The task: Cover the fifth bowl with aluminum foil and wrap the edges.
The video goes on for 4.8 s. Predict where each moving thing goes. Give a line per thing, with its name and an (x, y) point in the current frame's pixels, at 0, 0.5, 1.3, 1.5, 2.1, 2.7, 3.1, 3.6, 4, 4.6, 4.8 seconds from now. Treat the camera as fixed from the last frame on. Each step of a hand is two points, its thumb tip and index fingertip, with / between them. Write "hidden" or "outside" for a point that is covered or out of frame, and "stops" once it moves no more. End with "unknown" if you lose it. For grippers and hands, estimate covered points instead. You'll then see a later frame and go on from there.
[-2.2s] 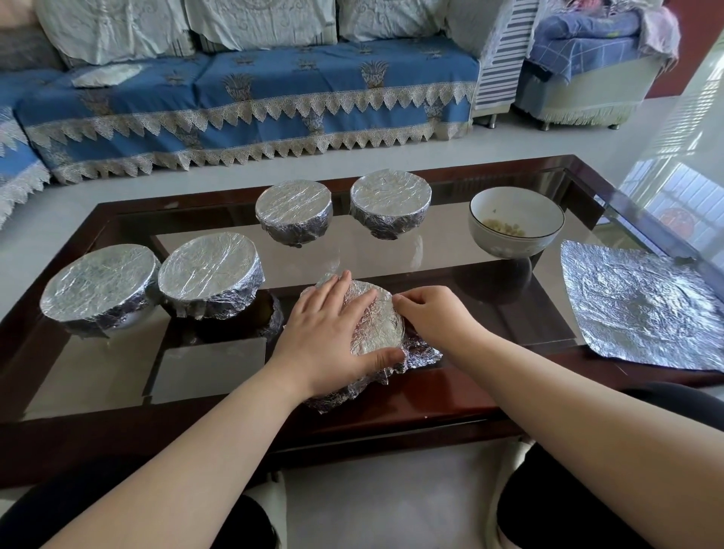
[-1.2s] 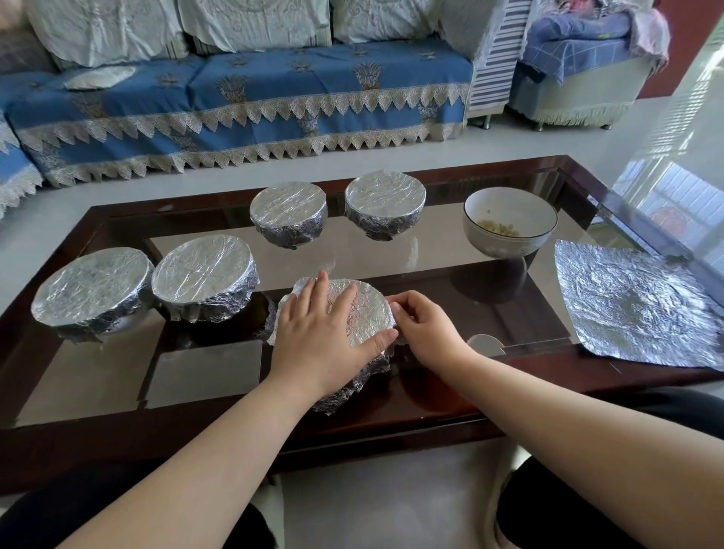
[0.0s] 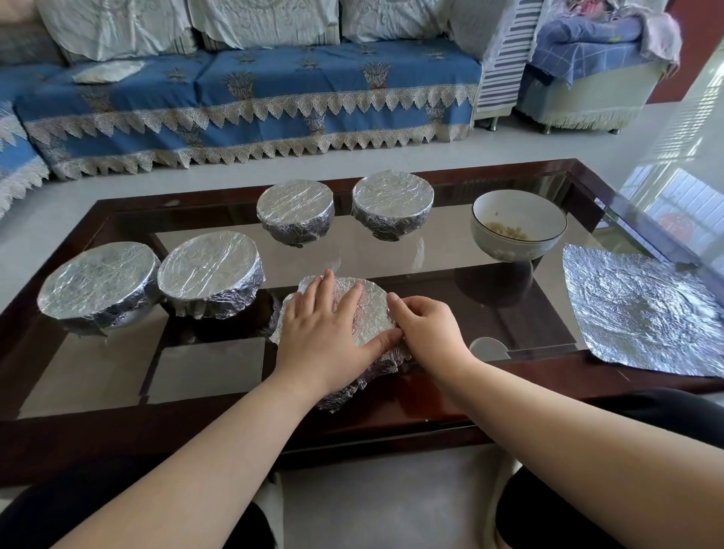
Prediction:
left hand: (397, 331)/(358, 276) (397, 331)/(358, 275) (394, 349)/(338, 277) (394, 346)/(334, 276) (399, 354)/(337, 278) (386, 347)/(338, 274) (381, 340)/(334, 272) stops
right hand: (392, 291)/(391, 319) (386, 300)/(388, 311) (372, 281)/(383, 303) (393, 272)/(376, 291) (400, 297)/(389, 302) (399, 315)/(391, 308) (399, 315)/(387, 301) (394, 314)/(387, 305) (389, 312)/(382, 315) (389, 296)/(383, 316) (389, 296)/(382, 314)

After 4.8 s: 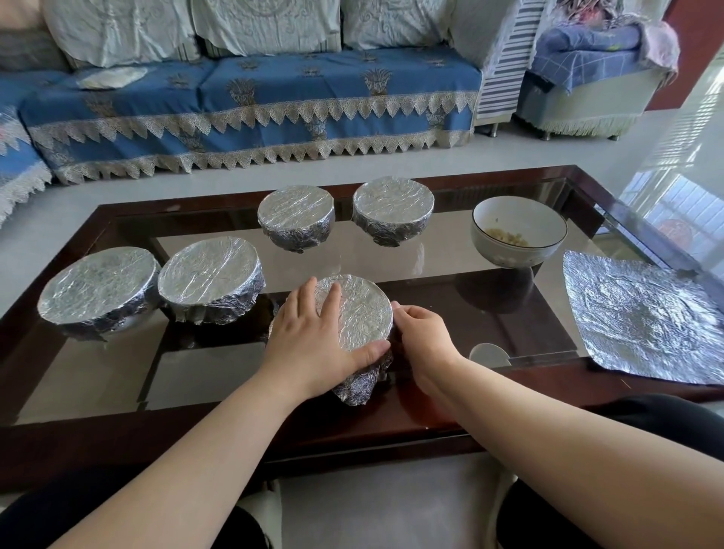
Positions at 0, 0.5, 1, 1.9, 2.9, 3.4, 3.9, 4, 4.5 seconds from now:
left hand: (382, 343)/(332, 277) (382, 342)/(333, 277) (384, 341)/(333, 276) (385, 339)/(336, 279) (390, 363)/(355, 280) (392, 363)/(356, 281) (393, 359)/(353, 276) (395, 353)/(349, 274) (393, 343)/(345, 274)
right hand: (389, 302)/(382, 320) (383, 307)/(376, 314) (386, 305)/(376, 309) (379, 303)/(390, 317) (387, 290)/(378, 294) (387, 299)/(392, 311) (399, 318)/(391, 307) (403, 308)/(390, 304) (393, 304)/(383, 311)

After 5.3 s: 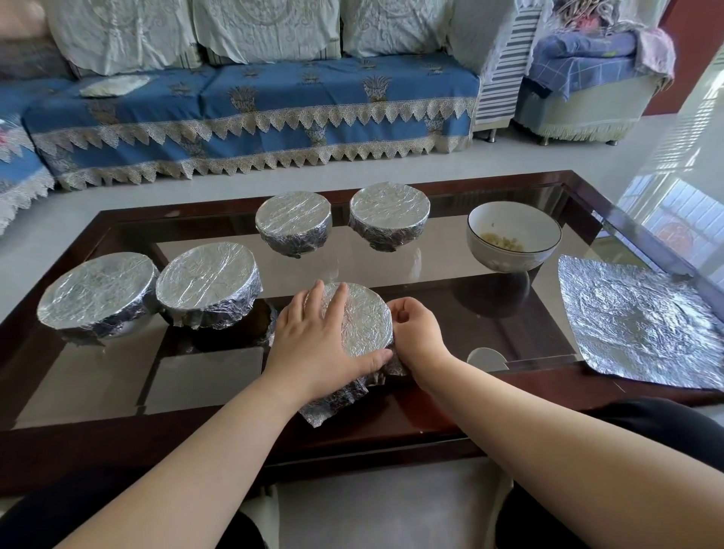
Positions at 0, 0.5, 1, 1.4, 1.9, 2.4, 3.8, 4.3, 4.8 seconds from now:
left hand: (387, 347)/(341, 275) (393, 341)/(334, 275) (388, 350)/(327, 278) (383, 367)/(358, 286) (386, 358)/(357, 283) (389, 354)/(352, 281) (379, 364)/(321, 279) (380, 366)/(332, 282) (380, 366)/(332, 282)
right hand: (383, 322)/(381, 316) (398, 297)/(388, 303) (387, 304)/(385, 320) (399, 313)/(385, 319) (401, 312)/(393, 319) (391, 328)/(388, 321) (383, 297)/(384, 314) (390, 304)/(382, 323) (375, 310)/(377, 309)

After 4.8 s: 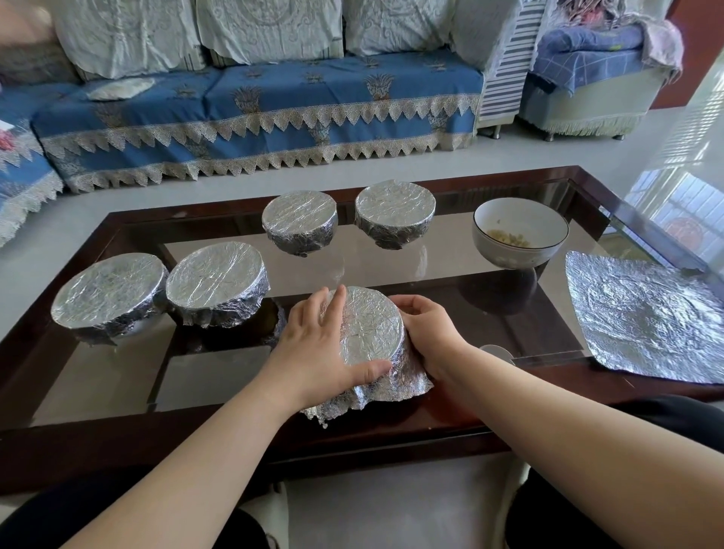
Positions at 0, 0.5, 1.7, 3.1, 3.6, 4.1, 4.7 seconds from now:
left hand: (388, 363)/(339, 280) (390, 362)/(340, 282) (407, 369)/(368, 282) (402, 345)/(341, 278) (397, 344)/(337, 279) (398, 343)/(336, 280) (387, 322)/(329, 279)
right hand: (382, 307)/(384, 306) (396, 330)/(379, 325) (412, 304)/(397, 302) (404, 314)/(388, 301) (398, 312)/(392, 319) (400, 340)/(384, 331) (398, 288)/(393, 305)

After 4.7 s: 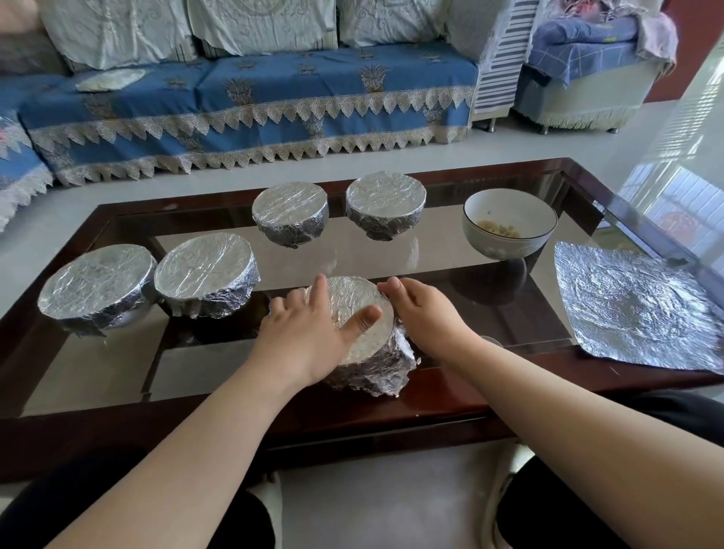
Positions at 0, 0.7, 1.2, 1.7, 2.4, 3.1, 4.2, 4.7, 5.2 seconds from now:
foil-covered bowl: (346, 327) (341, 331) (340, 330) (341, 330) (342, 320) (335, 324) stops
left hand: (374, 310)/(318, 269) (388, 357)/(346, 279) (388, 352)/(346, 277) (388, 351)/(345, 277) (403, 334)/(338, 270) (381, 347)/(334, 271) (379, 341)/(337, 270) stops
right hand: (386, 277)/(383, 295) (391, 306)/(385, 319) (384, 299)/(379, 301) (374, 314)/(373, 311) (395, 275)/(391, 282) (390, 302)/(379, 290) (378, 298)/(374, 305) (378, 301)/(371, 303) (387, 298)/(394, 331)

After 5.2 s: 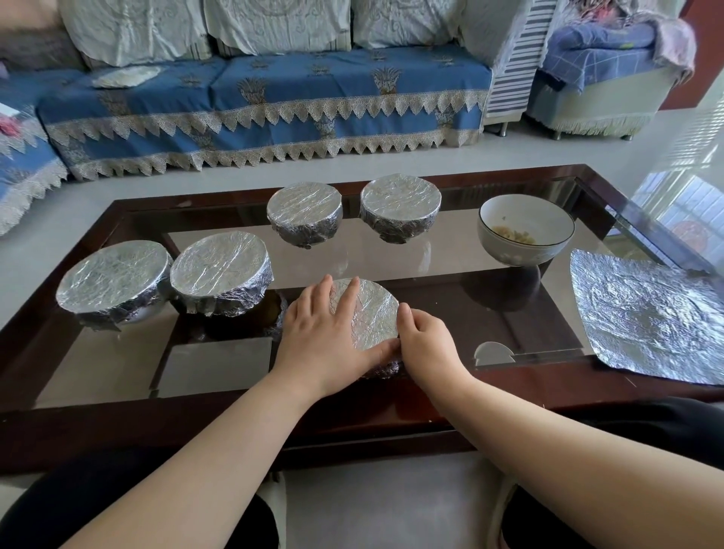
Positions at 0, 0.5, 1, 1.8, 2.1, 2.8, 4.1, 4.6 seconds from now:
foil-covered bowl: (347, 323) (342, 318) (339, 316) (341, 316) (342, 315) (342, 309) (335, 304) (336, 304)
left hand: (399, 342)/(352, 272) (392, 330)/(340, 269) (386, 335)/(336, 269) (387, 338)/(322, 269) (384, 337)/(323, 269) (390, 327)/(318, 267) (366, 334)/(306, 271) (367, 333)/(309, 270)
right hand: (402, 301)/(408, 335) (389, 298)/(383, 329) (385, 285)/(380, 299) (390, 299)/(381, 303) (385, 301)/(380, 301) (392, 302)/(380, 307) (377, 287)/(370, 292) (373, 291)/(370, 290)

